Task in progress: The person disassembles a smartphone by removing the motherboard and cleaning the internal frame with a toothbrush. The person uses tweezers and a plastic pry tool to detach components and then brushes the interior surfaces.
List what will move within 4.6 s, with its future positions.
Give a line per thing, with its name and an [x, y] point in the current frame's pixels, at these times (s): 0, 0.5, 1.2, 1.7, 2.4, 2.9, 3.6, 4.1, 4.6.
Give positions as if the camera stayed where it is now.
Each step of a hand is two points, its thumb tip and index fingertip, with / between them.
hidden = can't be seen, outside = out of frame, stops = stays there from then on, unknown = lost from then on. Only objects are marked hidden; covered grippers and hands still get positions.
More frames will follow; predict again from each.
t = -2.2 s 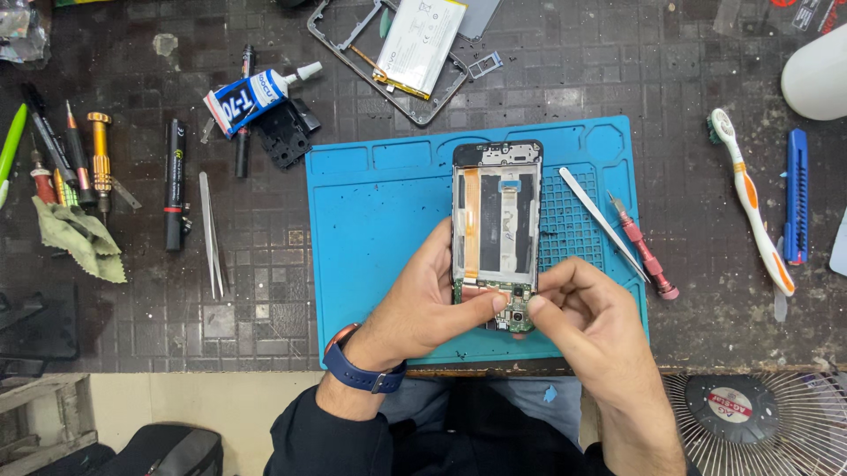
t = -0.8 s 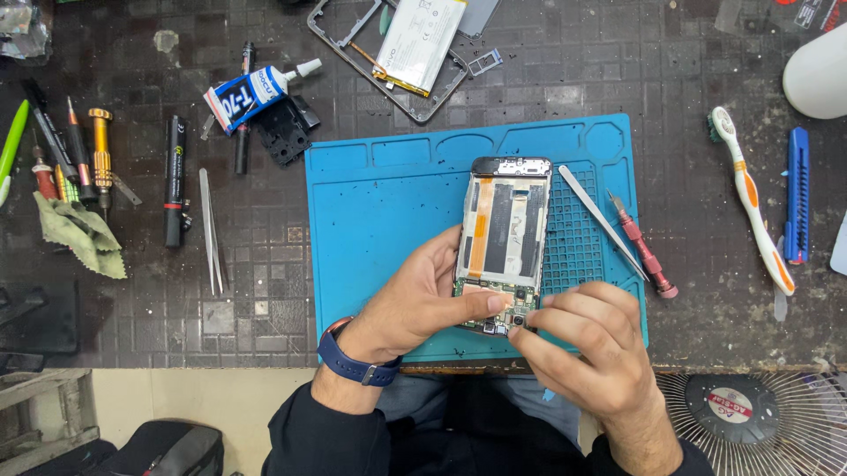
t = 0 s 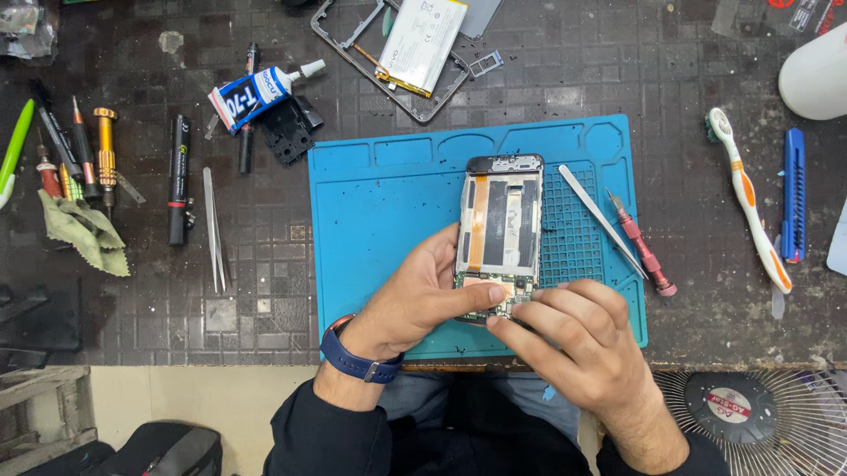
black and silver phone chassis: [499, 242] [505, 247] [530, 267] [546, 279] [549, 263] [545, 276] [498, 271] [496, 267] [507, 263]
green motherboard with copper shield: [494, 297] [501, 303] [532, 313] [555, 320] [563, 290] hidden hidden hidden hidden
left hand: [500, 292]/[508, 231] [505, 299]/[509, 232] [464, 257]/[509, 250] [546, 349]/[532, 313] [532, 304]/[533, 286] [527, 285]/[507, 250] [475, 221]/[515, 214] [482, 212]/[517, 195] [488, 214]/[518, 194]
right hand: [507, 333]/[496, 321] [510, 332]/[501, 327] [535, 319]/[548, 327] [553, 320]/[581, 325] [584, 294]/[633, 287] [576, 289]/[621, 280] [484, 327]/[535, 309] [475, 323]/[526, 308] [487, 323]/[540, 304]

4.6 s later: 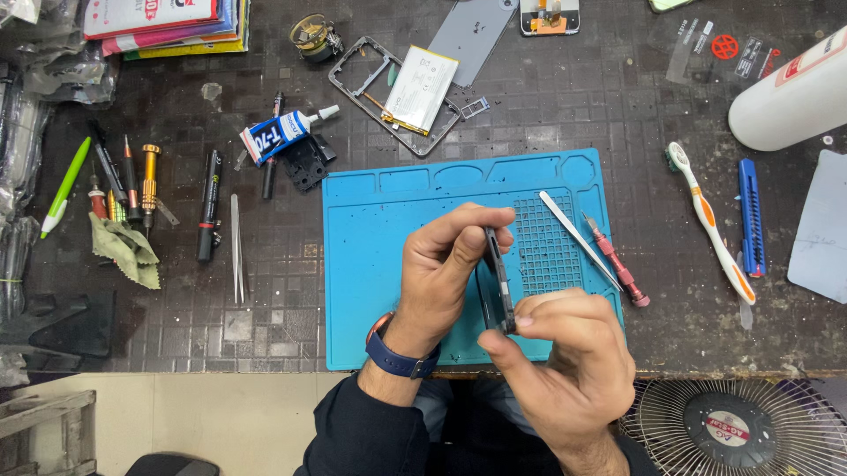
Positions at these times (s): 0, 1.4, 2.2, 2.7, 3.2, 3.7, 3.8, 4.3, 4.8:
black and silver phone chassis: [499, 280] [450, 265] [460, 290] [465, 294] [465, 294] [465, 290] [475, 287] [480, 318] [490, 319]
green motherboard with copper shield: hidden [447, 214] [458, 231] [467, 231] [474, 226] [473, 232] [476, 232] [484, 261] [488, 267]
left hand: [481, 235]/[509, 218] [390, 198]/[482, 184] [433, 211]/[493, 220] [445, 210]/[503, 226] [440, 208]/[508, 227] [432, 207]/[506, 211] [428, 210]/[509, 215] [473, 253]/[519, 260] [482, 259]/[520, 259]
right hand: [482, 336]/[530, 317] [483, 271]/[499, 247] [469, 257]/[468, 212] [475, 254]/[472, 213] [470, 253]/[477, 234] [480, 265]/[494, 251] [500, 276]/[522, 255] [585, 292]/[595, 280] [595, 312]/[607, 297]

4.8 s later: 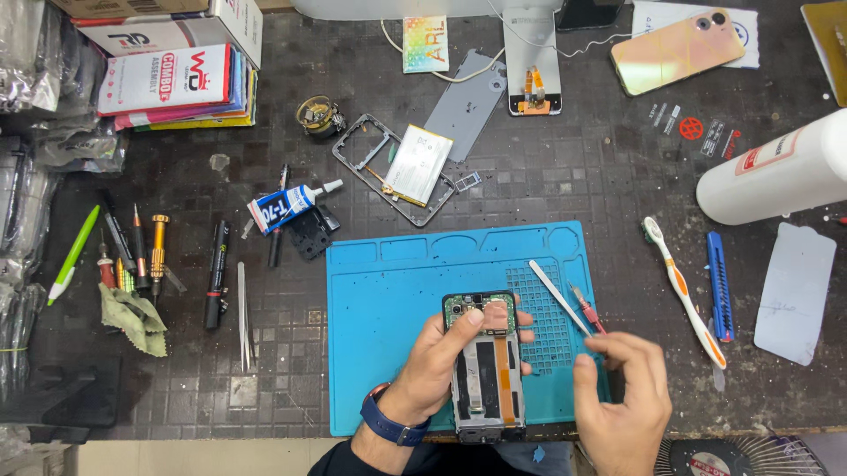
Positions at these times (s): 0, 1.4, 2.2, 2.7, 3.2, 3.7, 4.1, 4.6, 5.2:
black and silver phone chassis: [484, 368] [527, 387] [520, 387] [462, 367] [445, 359] [449, 356] stops
green motherboard with copper shield: [482, 316] hidden hidden hidden [468, 307] stops
blue utility knife: [720, 287] [720, 287] [720, 287] [720, 287] [720, 287] [720, 287] [720, 280] [768, 367] [643, 346]
left hand: [476, 310]/[512, 306] [480, 352]/[478, 296] [479, 339]/[478, 290] [471, 330]/[475, 286] [446, 323]/[486, 305] [461, 314]/[490, 308] stops
right hand: [583, 357]/[594, 344] [537, 435]/[539, 369] [518, 431]/[534, 389] [454, 449]/[481, 383] [503, 399]/[517, 372] [675, 346]/[684, 338] [720, 309]/[744, 313] outside/[813, 348] [664, 330]/[649, 313]

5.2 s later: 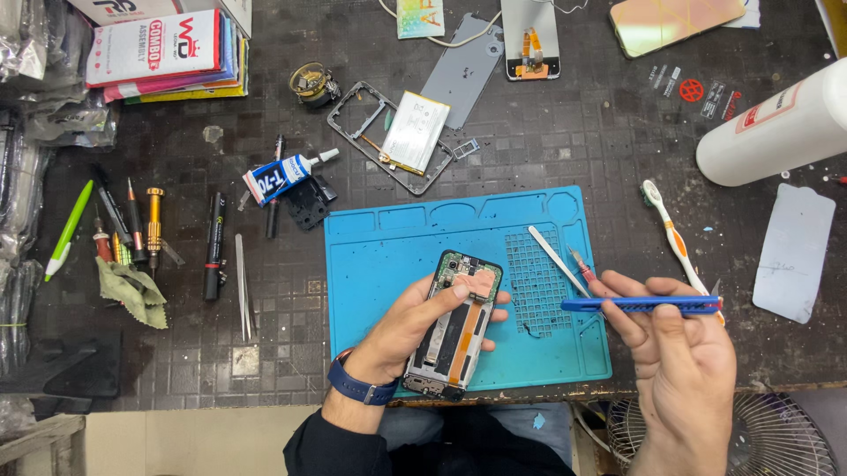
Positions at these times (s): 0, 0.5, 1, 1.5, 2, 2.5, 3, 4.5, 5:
black and silver phone chassis: [453, 327] [453, 325] [454, 331] [463, 357] [461, 358] [460, 359] [460, 359] [462, 366] [461, 366]
green motherboard with copper shield: [468, 278] [469, 277] [473, 283] [494, 316] [490, 316] [491, 317] [490, 317] [501, 328] [499, 326]
blue utility knife: [642, 304] [619, 333] [602, 330] [624, 289] [590, 306] [584, 304] [572, 316] [519, 225] [513, 219]
left hand: [463, 285]/[491, 280] [463, 285]/[492, 282] [461, 310]/[492, 281] [479, 338]/[508, 311] [478, 342]/[512, 308] [480, 341]/[513, 309] [480, 339]/[510, 312] [480, 352]/[517, 329] [482, 311]/[514, 329]
right hand: [662, 297]/[648, 282] [587, 333]/[600, 309] [570, 325]/[578, 303] [562, 295]/[582, 278] [519, 297]/[552, 284] [513, 297]/[546, 284] [508, 300]/[538, 286] [503, 281]/[495, 268] [495, 279]/[489, 271]

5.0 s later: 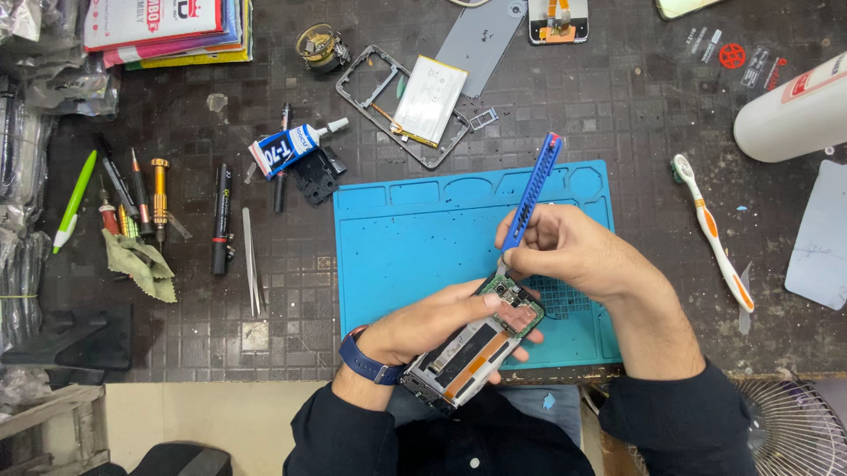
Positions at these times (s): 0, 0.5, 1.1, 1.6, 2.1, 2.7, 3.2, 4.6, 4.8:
black and silver phone chassis: [471, 345] [462, 341] [462, 338] [462, 338] [463, 338] [465, 337] [463, 329] stops
green motherboard with copper shield: [511, 307] [492, 302] [474, 289] [475, 287] [476, 290] [484, 298] [474, 287] stops
blue utility knife: [531, 196] [537, 203] [630, 306] [622, 303] [617, 295] [565, 217] [591, 192] [592, 178] [592, 178]
left hand: [494, 291]/[526, 309] [463, 263]/[519, 292] [443, 250]/[517, 279] [443, 247]/[513, 277] [446, 249]/[512, 277] [456, 254]/[518, 287] [446, 246]/[514, 280] [446, 244]/[511, 268] [447, 243]/[511, 266]
right hand: [508, 258]/[501, 250] [497, 251]/[493, 236] [538, 284]/[562, 275] [532, 288]/[550, 277] [525, 285]/[541, 273] [525, 267]/[521, 258] [553, 241]/[549, 221] [492, 308]/[511, 262] [491, 307]/[513, 265]

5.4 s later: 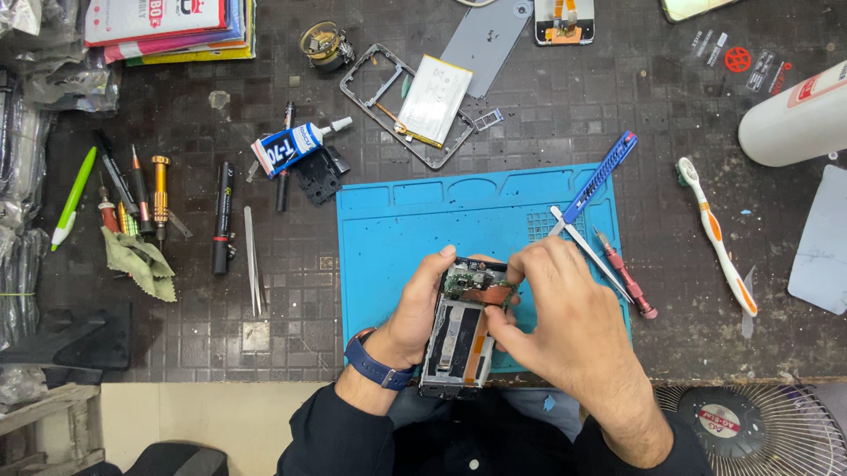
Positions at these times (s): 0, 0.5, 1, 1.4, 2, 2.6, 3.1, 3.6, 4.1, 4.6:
black and silver phone chassis: [463, 327] [465, 326] [461, 317] [442, 294] [502, 314] [511, 335] [504, 346] [499, 348] [494, 363] [500, 347]
green motherboard with copper shield: [479, 283] [511, 291] [676, 246] [658, 244] stops
left hand: [449, 246]/[510, 271] [446, 244]/[510, 271] [432, 237]/[512, 260] [385, 242]/[456, 219] [481, 311]/[471, 287] [481, 362]/[497, 330] [466, 369]/[495, 355] [465, 380]/[492, 369] [463, 380]/[493, 361] [525, 346]/[540, 271]
right hand: [493, 311]/[515, 272] [530, 305]/[539, 291] [689, 255]/[700, 243] [673, 249]/[692, 242] [567, 324]/[598, 295] [507, 355]/[525, 342] [495, 389]/[514, 366] [490, 410]/[506, 378] [486, 401]/[511, 370] [495, 356]/[524, 314]

